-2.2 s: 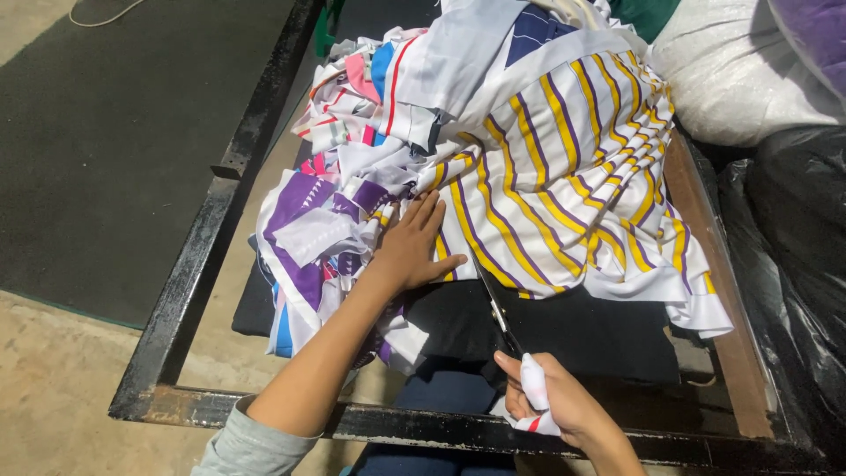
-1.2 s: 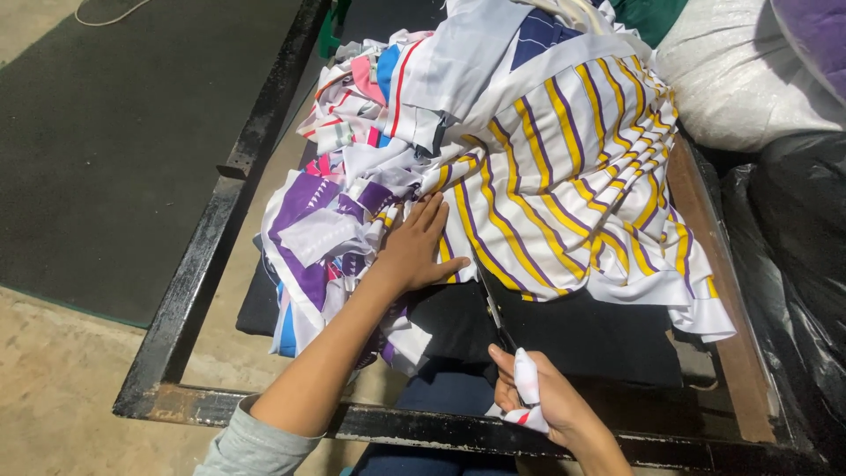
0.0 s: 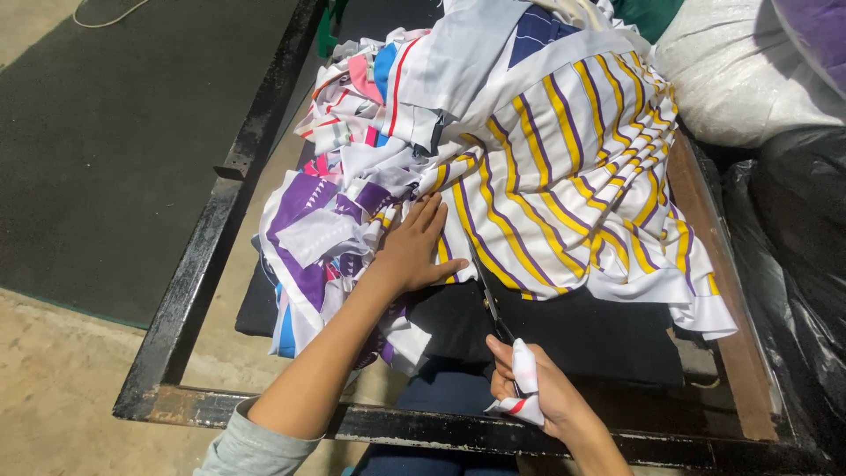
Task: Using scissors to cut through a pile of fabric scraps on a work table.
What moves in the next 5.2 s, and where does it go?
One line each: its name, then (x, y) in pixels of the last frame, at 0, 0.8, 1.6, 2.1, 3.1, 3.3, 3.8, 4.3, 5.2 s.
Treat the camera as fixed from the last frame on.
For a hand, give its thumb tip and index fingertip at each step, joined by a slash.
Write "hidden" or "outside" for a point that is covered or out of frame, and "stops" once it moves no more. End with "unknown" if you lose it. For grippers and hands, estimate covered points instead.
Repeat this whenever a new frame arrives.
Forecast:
black scissors with cloth-wrapped handle: (494, 312) (490, 307) (488, 303) (483, 294) (558, 221) (544, 208) (616, 262) (545, 356) (531, 345)
white fabric with yellow and purple stripes: (571, 186) (569, 186) (570, 186) (570, 187) (585, 186) (586, 182) (590, 189) (583, 193) (576, 194)
left hand: (466, 262)/(445, 202) (466, 263)/(444, 202) (465, 265)/(445, 204) (464, 266)/(445, 205) (462, 253)/(457, 211) (468, 251)/(446, 201) (485, 259)/(453, 215) (486, 277)/(452, 204) (484, 281)/(449, 206)
right hand: (487, 338)/(510, 394) (482, 330)/(508, 373) (479, 327)/(504, 363) (474, 318)/(501, 349) (528, 254)/(514, 286) (517, 238)/(510, 241) (588, 303)/(582, 332) (556, 399)/(579, 459) (530, 385)/(562, 443)

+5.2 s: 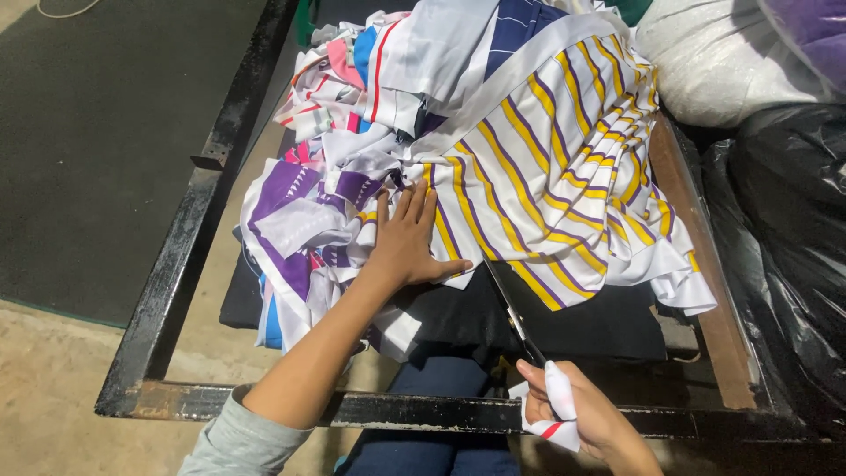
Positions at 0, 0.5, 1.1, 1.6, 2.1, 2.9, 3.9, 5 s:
black scissors with cloth-wrapped handle: (518, 325) (516, 327) (510, 319) (506, 314) (510, 313) (500, 309) (497, 306) (492, 297)
left hand: (471, 265)/(433, 191) (469, 266)/(432, 191) (470, 265)/(431, 191) (469, 267)/(431, 192) (469, 244)/(459, 196) (469, 259)/(442, 194) stops
right hand: (518, 365)/(550, 418) (512, 366)/(542, 426) (507, 356)/(539, 419) (504, 350)/(535, 395) (511, 350)/(531, 407) (496, 344)/(520, 389) (496, 337)/(523, 375) (492, 326)/(515, 365)

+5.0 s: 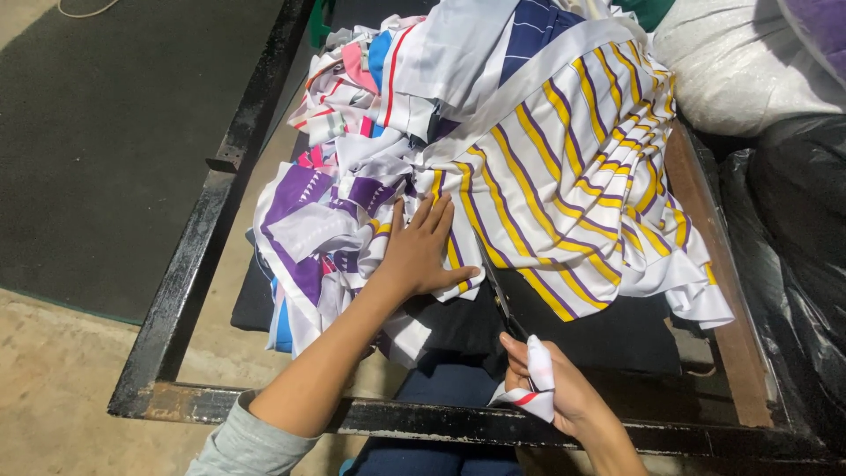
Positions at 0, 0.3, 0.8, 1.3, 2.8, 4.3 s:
black scissors with cloth-wrapped handle: (504, 305) (502, 303) (501, 294) (496, 290) (548, 268) (610, 225)
white fabric with yellow and purple stripes: (574, 182) (573, 182) (575, 182) (574, 181) (580, 176) (601, 183)
left hand: (479, 270)/(452, 202) (478, 270)/(452, 202) (479, 271)/(453, 203) (478, 273)/(451, 203) (423, 215)/(422, 214) (483, 270)/(454, 208)
right hand: (503, 335)/(527, 375) (500, 333)/(524, 381) (496, 324)/(531, 352) (491, 320)/(518, 366) (532, 319)/(516, 360) (565, 255)/(557, 282)

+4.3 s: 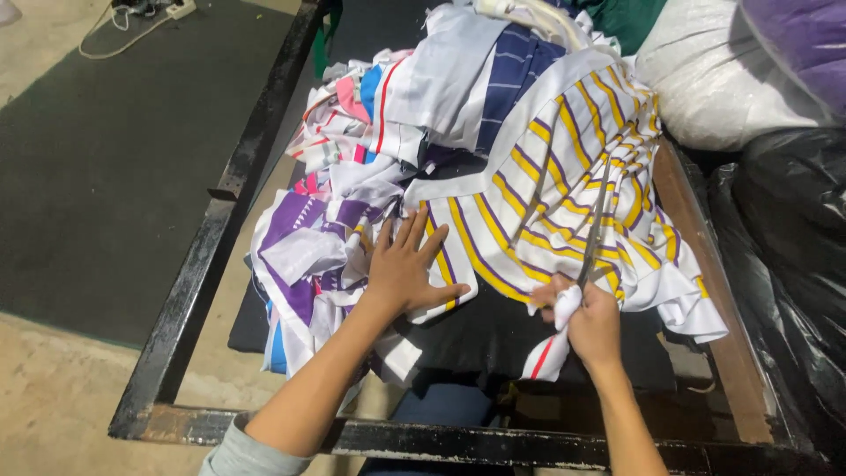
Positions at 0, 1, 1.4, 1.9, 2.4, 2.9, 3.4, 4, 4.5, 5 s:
black scissors with cloth-wrapped handle: (592, 241) (508, 338) (507, 335) (503, 331) (498, 326) (502, 334) (503, 331) (556, 248) (641, 212) (542, 228)
left hand: (472, 287)/(445, 228) (467, 288)/(432, 216) (467, 288)/(432, 217) (467, 288)/(432, 216) (466, 289)/(431, 216) (443, 262)/(443, 248) (433, 255)/(435, 245) (428, 246)/(432, 245) (454, 247)/(446, 255) (468, 270)/(440, 212)
right hand: (551, 271)/(545, 297) (508, 371)/(539, 422) (505, 373)/(535, 435) (500, 365)/(525, 423) (496, 364)/(523, 420) (502, 371)/(527, 435) (506, 377)/(538, 411) (535, 293)/(533, 306) (603, 256)/(612, 265) (515, 267)/(507, 270)

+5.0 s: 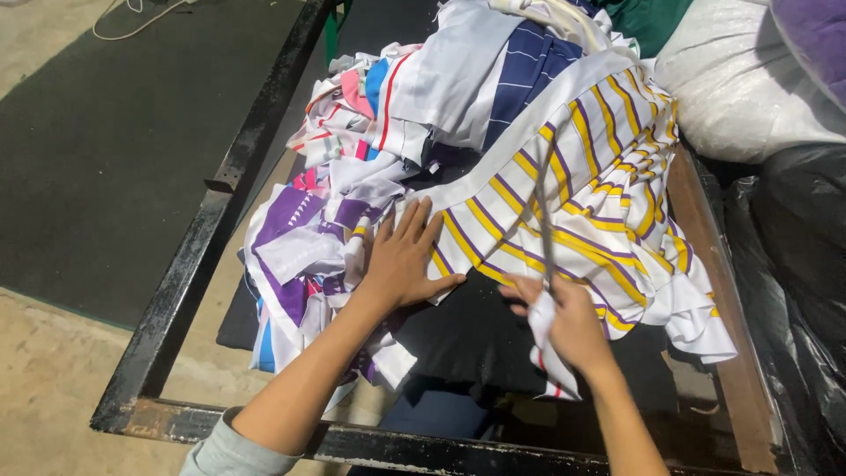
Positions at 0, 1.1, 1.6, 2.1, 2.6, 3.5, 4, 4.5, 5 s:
black scissors with cloth-wrapped handle: (546, 238) (528, 339) (515, 336) (513, 334) (517, 338) (507, 327) (500, 321) (496, 316) (492, 312)
left hand: (466, 277)/(441, 215) (456, 276)/(426, 204) stops
right hand: (515, 278)/(507, 280) (539, 385)/(584, 428) (522, 374)/(555, 443) (516, 376)/(559, 443) (530, 380)/(563, 443) (510, 366)/(555, 424) (503, 360)/(554, 407) (497, 351)/(541, 381) (492, 346)/(527, 403)

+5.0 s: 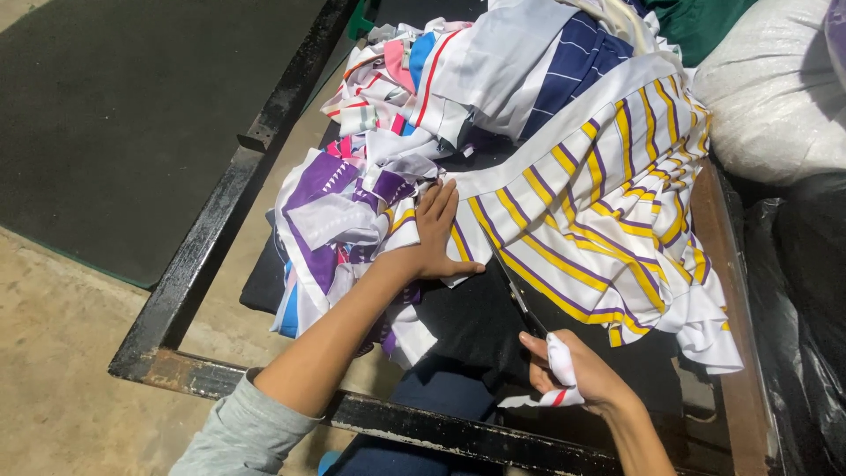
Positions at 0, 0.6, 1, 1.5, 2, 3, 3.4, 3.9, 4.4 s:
black scissors with cloth-wrapped handle: (521, 301) (519, 296) (519, 294) (514, 285) (510, 275) (504, 263) (516, 269) (529, 275) (516, 261)
left hand: (481, 269)/(459, 188) (469, 246)/(465, 229) (471, 245)/(467, 231) (472, 246)/(468, 231) (471, 246)/(467, 232) (471, 246)/(469, 224) (476, 268)/(472, 254) (482, 289)/(480, 243) (486, 297)/(479, 246)
right hand: (517, 334)/(548, 393) (518, 332)/(547, 390) (516, 326)/(551, 385) (516, 318)/(549, 370) (513, 310)/(546, 365) (505, 291)/(533, 339) (521, 313)/(552, 347) (539, 322)/(580, 362) (534, 307)/(576, 326)

